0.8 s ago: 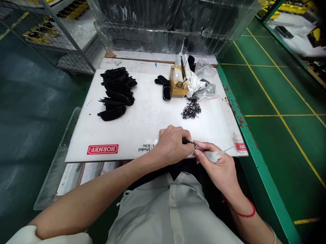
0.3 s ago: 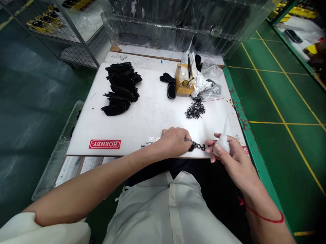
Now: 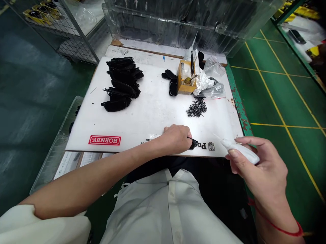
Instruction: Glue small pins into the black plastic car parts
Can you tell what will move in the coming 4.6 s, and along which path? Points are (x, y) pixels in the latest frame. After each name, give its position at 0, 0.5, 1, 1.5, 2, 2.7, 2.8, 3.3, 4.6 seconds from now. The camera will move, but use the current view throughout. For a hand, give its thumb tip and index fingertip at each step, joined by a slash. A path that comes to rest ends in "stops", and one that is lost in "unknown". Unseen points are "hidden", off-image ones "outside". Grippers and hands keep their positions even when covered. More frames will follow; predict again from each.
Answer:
white glue bottle with needle tip: (240, 152) (242, 157) (237, 155) (238, 156) (237, 156) (237, 156) (237, 156) (260, 145) (226, 113)
black plastic car part: (193, 144) (192, 144) (192, 144) (192, 144) (192, 144) (192, 144) (192, 144) (192, 144) (172, 126)
left hand: (191, 141)/(192, 143) (191, 141)/(191, 143) (191, 141)/(191, 143) (191, 142)/(191, 144) (191, 142)/(192, 144) (191, 141)/(191, 145) (191, 141)/(191, 144) (191, 142)/(191, 144) (172, 123)/(173, 125)
right hand: (230, 150)/(234, 140) (231, 150)/(232, 147) (226, 150)/(227, 146) (227, 151)/(227, 147) (225, 150)/(227, 147) (226, 150)/(227, 147) (226, 150)/(227, 147) (257, 136)/(251, 132) (207, 106)/(207, 102)

